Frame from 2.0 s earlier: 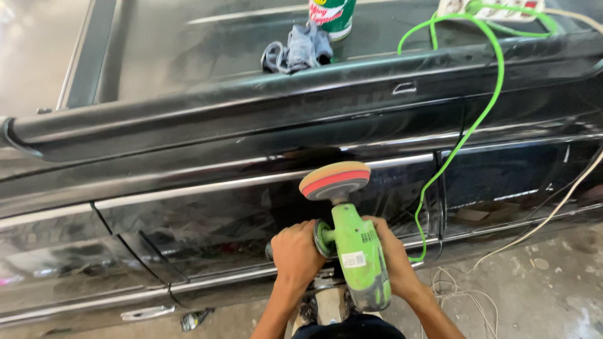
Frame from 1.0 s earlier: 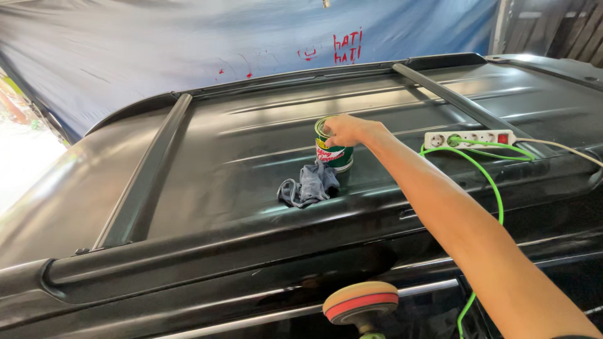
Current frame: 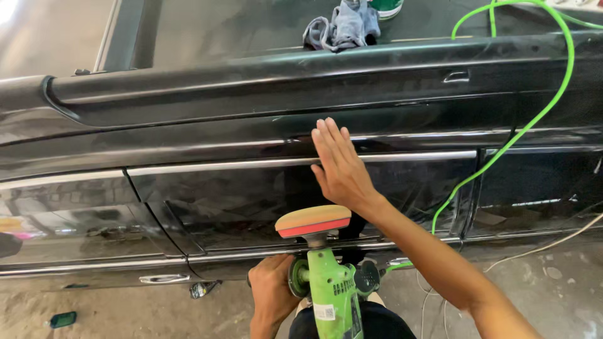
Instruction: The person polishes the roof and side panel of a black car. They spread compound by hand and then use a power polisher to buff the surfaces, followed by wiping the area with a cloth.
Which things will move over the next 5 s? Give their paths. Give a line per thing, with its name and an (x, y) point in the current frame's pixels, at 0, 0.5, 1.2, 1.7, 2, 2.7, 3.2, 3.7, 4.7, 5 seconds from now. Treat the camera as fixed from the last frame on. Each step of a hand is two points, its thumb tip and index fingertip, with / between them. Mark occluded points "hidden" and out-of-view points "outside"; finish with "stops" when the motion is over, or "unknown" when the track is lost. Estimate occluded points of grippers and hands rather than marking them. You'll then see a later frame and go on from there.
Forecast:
green power polisher: (328, 278) (300, 287) (263, 292) (260, 288) (260, 280) (256, 275) (281, 268) (325, 267) (377, 232) (437, 192)
left hand: (310, 273)/(298, 268) (288, 287)/(272, 282) (250, 292)/(232, 292) (244, 287)/(233, 282) (245, 279)/(229, 278) (239, 273)/(228, 269) (269, 265)/(257, 257) (314, 257)/(301, 252) (357, 249)/(348, 240) (412, 233)/(404, 225)
right hand: (314, 166)/(316, 131) (265, 170)/(295, 123) (214, 181)/(219, 130) (213, 178)/(220, 133) (221, 193)/(214, 150) (224, 178)/(236, 133) (281, 165)/(310, 120) (369, 154)/(407, 123) (391, 272)/(399, 239) (434, 224)/(455, 194)

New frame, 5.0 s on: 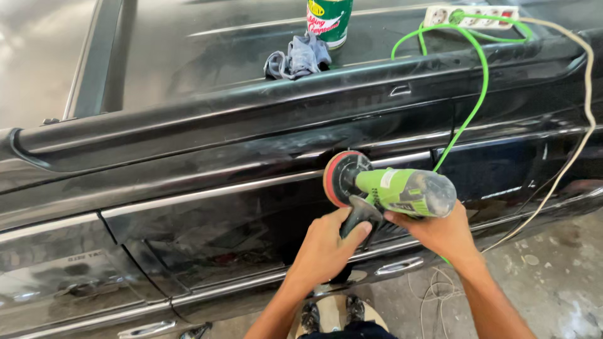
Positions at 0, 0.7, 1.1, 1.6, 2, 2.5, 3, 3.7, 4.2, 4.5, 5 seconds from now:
green power polisher: (386, 188) (404, 142) (371, 128) (367, 129) (340, 123) (304, 120) (325, 118) (360, 115) (378, 114) (382, 114) (355, 113)
left hand: (369, 227)/(363, 222) (381, 177)/(381, 190) (352, 171)/(356, 184) (350, 171)/(356, 184) (325, 169)/(333, 181) (290, 167)/(303, 177) (308, 166)/(320, 177) unknown
right hand: (390, 217)/(403, 188) (409, 173)/(424, 141) (428, 170)/(419, 126) (409, 149)/(424, 127) (381, 138)/(396, 118) (346, 131)/(360, 111) (367, 130)/(380, 110) (397, 131)/(412, 110) (420, 130)/(435, 112) (424, 132)/(441, 112) (398, 128)/(413, 108)

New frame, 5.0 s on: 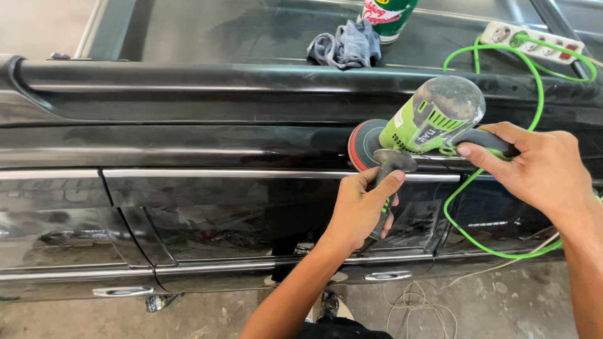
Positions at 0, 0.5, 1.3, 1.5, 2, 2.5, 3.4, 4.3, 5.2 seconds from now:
green power polisher: (423, 123) (392, 118) (385, 113) (372, 109) (346, 107) (319, 108) (274, 109) (211, 111) (290, 109)
left hand: (400, 174)/(401, 188) (369, 169)/(376, 181) (364, 167)/(374, 173) (350, 167)/(361, 173) (324, 167)/(337, 171) (297, 167)/(313, 172) (252, 170)/(272, 174) (186, 173)/(213, 168) (261, 165)/(281, 165)
right hand: (464, 149)/(482, 131) (434, 142)/(454, 121) (432, 133)/(445, 114) (417, 129)/(428, 111) (393, 125)/(407, 107) (366, 122)/(377, 106) (325, 124)/(335, 104) (258, 123)/(276, 107) (332, 127)/(349, 115)

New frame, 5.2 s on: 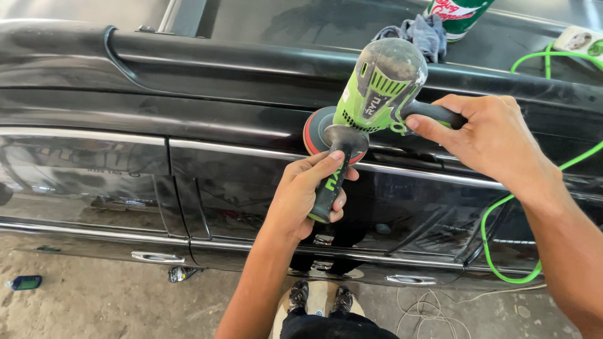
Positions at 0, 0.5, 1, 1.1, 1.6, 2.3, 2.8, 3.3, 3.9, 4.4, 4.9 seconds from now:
green power polisher: (372, 101) (420, 108) (463, 118) (471, 120) (500, 126) (515, 131) (528, 138) (541, 180) (453, 163) (313, 157) (303, 172)
left hand: (337, 154)/(354, 156) (383, 157)/(397, 163) (423, 167)/(434, 173) (430, 168)/(441, 176) (459, 172)/(469, 181) (477, 178)/(484, 183) (492, 185)/(495, 192) (491, 217)/(479, 202) (397, 198)/(380, 183) (264, 195)/(246, 189) (256, 208)/(240, 201)
right hand: (413, 124)/(428, 114) (458, 135)/(475, 128) (502, 148)/(514, 141) (509, 151)/(521, 144) (536, 157)/(549, 150) (551, 164)/(564, 154) (562, 173)/(575, 162) (563, 224)/(584, 223) (468, 208)/(491, 201) (354, 209)/(368, 173) (346, 231)/(353, 193)

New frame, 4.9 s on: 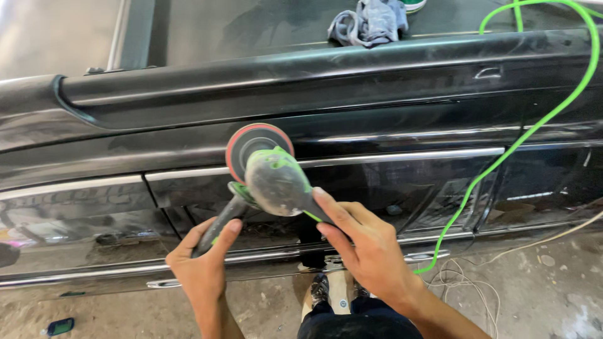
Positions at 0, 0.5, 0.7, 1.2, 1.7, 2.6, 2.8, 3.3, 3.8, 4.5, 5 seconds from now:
green power polisher: (270, 177) (413, 179) (442, 180) (372, 172) (311, 173) (285, 190) (315, 188) (399, 187) (471, 190) (361, 189) (232, 196)
left hand: (234, 221)/(219, 217) (363, 210)/(345, 199) (391, 205)/(372, 192) (323, 207)/(307, 196) (267, 215)/(253, 206) (242, 229)/(229, 223) (270, 227)/(255, 219) (351, 220)/(334, 210) (425, 214)/(407, 201) (314, 225)/(299, 214) (196, 239)/(185, 234)
right hand: (320, 228)/(317, 190) (444, 238)/(461, 218) (457, 238)/(467, 222) (402, 238)/(413, 208) (350, 232)/(356, 195) (323, 241)/(326, 208) (352, 241)/(358, 213) (429, 243)/(440, 221) (487, 247)/(502, 231) (384, 243)/(391, 229) (270, 246)/(270, 212)

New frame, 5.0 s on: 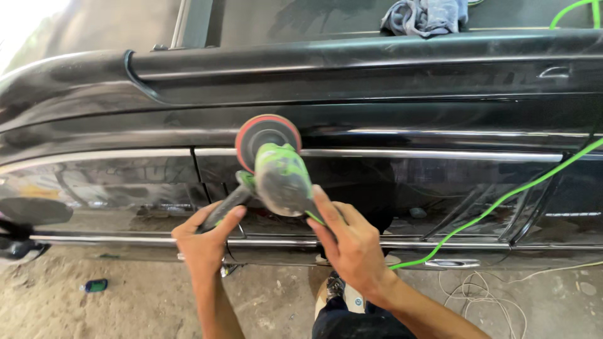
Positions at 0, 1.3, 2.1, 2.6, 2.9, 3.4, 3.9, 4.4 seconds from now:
green power polisher: (277, 171) (483, 147) (500, 146) (359, 136) (280, 144) (352, 139) (518, 148) outside
left hand: (238, 209)/(227, 203) (416, 176)/(392, 173) (436, 175)/(411, 169) (307, 176)/(293, 173) (243, 187)/(231, 187) (303, 180)/(287, 179) (448, 177)/(416, 170) (580, 178)/(533, 172)
right hand: (311, 222)/(316, 188) (514, 213)/(545, 173) (521, 213)/(549, 179) (392, 198)/(407, 157) (321, 196)/(326, 154) (391, 198)/(406, 153) (545, 216)/(572, 182) outside

